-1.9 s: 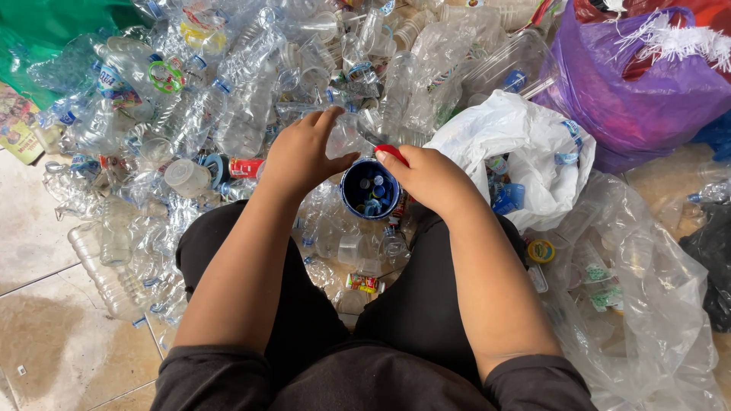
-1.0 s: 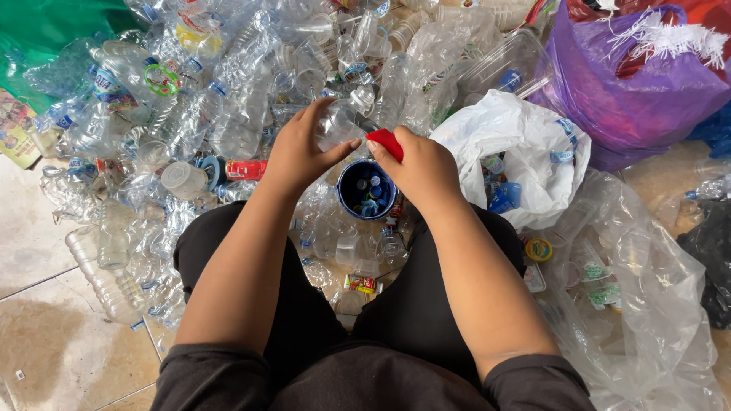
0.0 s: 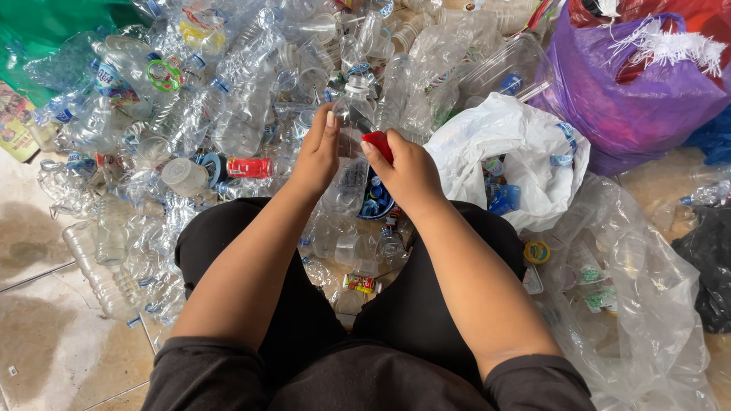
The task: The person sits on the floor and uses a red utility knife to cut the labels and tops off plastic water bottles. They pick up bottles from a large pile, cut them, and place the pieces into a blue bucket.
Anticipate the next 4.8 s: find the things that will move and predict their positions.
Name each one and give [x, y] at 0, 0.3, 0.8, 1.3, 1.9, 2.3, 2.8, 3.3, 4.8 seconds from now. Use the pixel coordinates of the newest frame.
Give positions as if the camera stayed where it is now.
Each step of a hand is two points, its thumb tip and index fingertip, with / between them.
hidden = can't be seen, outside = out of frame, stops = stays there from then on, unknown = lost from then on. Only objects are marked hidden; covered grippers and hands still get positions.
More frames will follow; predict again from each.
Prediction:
red utility knife: [373, 140] [374, 133] [384, 145] [380, 138] [372, 153] [378, 141] [379, 146] [382, 156] [364, 203]
clear uncapped plastic bottle: [346, 154] [339, 138] [343, 132] [346, 129] [337, 134] [337, 142] [336, 153] [339, 127] [277, 129]
left hand: [329, 114]/[347, 107] [346, 111]/[328, 98] [367, 139]/[335, 108] [375, 140]/[332, 99] [360, 133]/[326, 102] [346, 121]/[334, 104] [338, 116]/[342, 111] [344, 143]/[316, 124] [198, 75]/[233, 87]
right hand: [364, 145]/[383, 157] [369, 146]/[389, 152] [377, 155]/[386, 143] [378, 146]/[376, 145] [361, 150]/[363, 150] [361, 150]/[376, 151] [368, 158]/[376, 160] [378, 173]/[396, 173] [318, 108]/[287, 142]

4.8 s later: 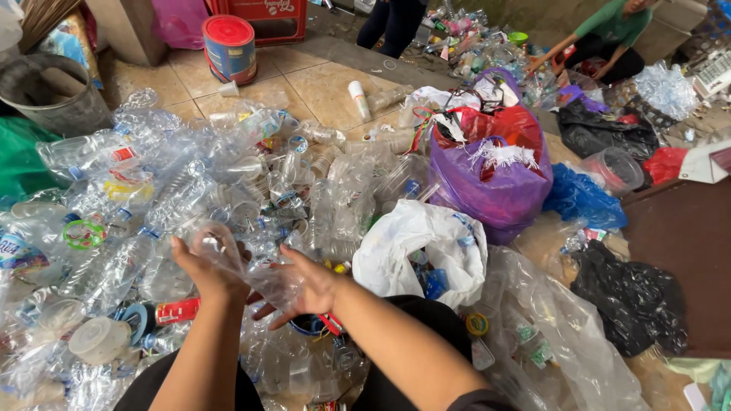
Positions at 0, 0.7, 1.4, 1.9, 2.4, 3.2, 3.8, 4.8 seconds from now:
clear uncapped plastic bottle: [246, 268] [266, 279] [259, 284] [258, 277] [257, 281] [261, 280] [269, 266] [276, 289]
left hand: [173, 237]/[204, 240] [201, 243]/[236, 242] [207, 236]/[241, 246] [231, 232]/[241, 247] [231, 242]/[243, 258] [207, 248]/[243, 254] [204, 237]/[240, 245] [272, 274]/[266, 269]
right hand: [281, 244]/[254, 278] [297, 258]/[293, 275] [278, 270]/[277, 293] [275, 266]/[287, 281] [274, 273]/[286, 285] [288, 251]/[285, 278] [310, 240]/[309, 259] [280, 298]/[290, 299]

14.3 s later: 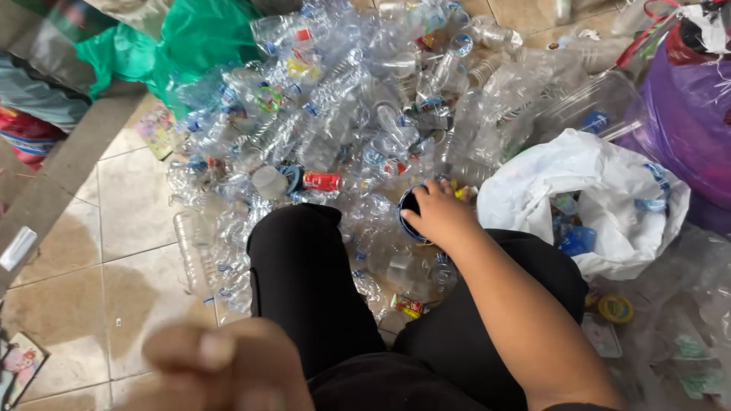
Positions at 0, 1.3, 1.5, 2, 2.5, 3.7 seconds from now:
red utility knife: hidden [435, 237] [445, 235] [452, 240] [456, 245] [460, 237]
ribbed clear bottle with white cap: hidden [277, 135] [277, 135] [277, 135] [271, 142] [284, 157]
left hand: [259, 392]/[210, 370] [270, 229]/[266, 229] [263, 200]/[257, 194] [276, 159]/[262, 142] [270, 165]/[254, 163] [291, 187]/[275, 188]
right hand: [405, 211]/[418, 195] [432, 207]/[448, 202] [445, 230]/[462, 221] [447, 244]/[460, 232] [453, 247]/[464, 234] [464, 249]/[475, 234]

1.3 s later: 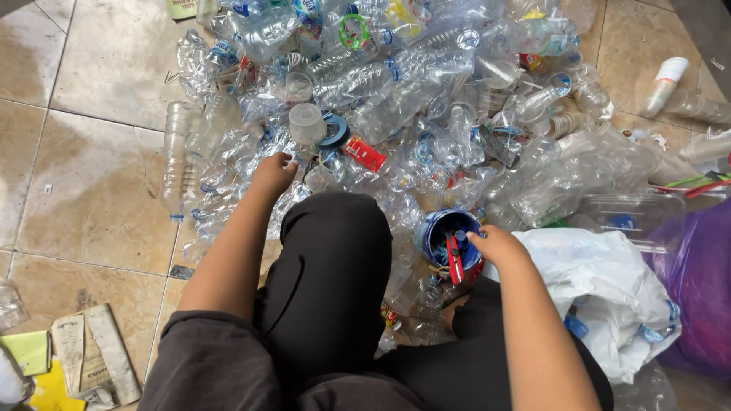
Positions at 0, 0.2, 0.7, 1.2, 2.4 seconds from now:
ribbed clear bottle with white cap: [340, 62] [340, 62] [340, 62] [334, 67] [339, 90]
left hand: [296, 164]/[289, 160] [307, 133]/[301, 121] [332, 90]/[327, 63] [321, 91]/[304, 79] [329, 126]/[311, 117]
right hand: [471, 234]/[482, 233] [460, 253]/[476, 251] [451, 263]/[467, 258] stops

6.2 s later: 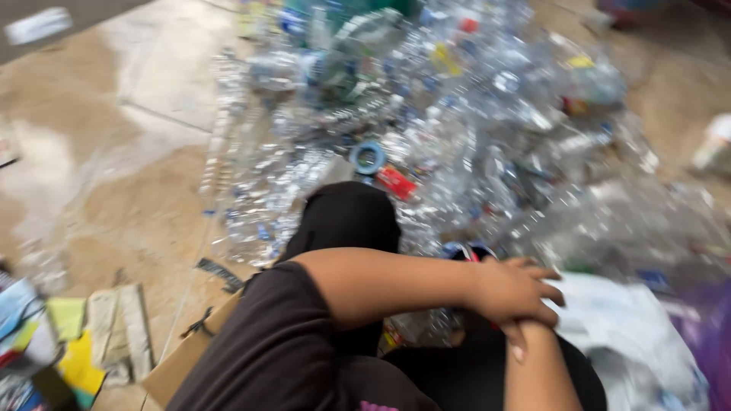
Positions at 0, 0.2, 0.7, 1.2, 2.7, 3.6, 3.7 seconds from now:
red utility knife: [473, 258] [477, 262] [493, 279] [504, 286] [499, 299] [499, 290] [499, 289]
ribbed clear bottle with white cap: [356, 115] [356, 115] [356, 115] [371, 110] [369, 132] [342, 115] [342, 115]
small clear plastic bottle: hidden hidden [415, 140] [415, 140] [415, 140] [394, 134] [388, 138]
left hand: [515, 352]/[547, 324] [507, 360]/[549, 326] [564, 234]/[577, 187] [373, 105]/[361, 98] [368, 127]/[360, 126] [394, 156]/[387, 134] [372, 141]/[370, 128]
right hand: [394, 399]/[403, 383] [417, 352]/[426, 340] [487, 289]/[498, 284] [498, 303]/[516, 300] [497, 311]/[510, 311] [495, 303]/[511, 302] [495, 303]/[513, 303]

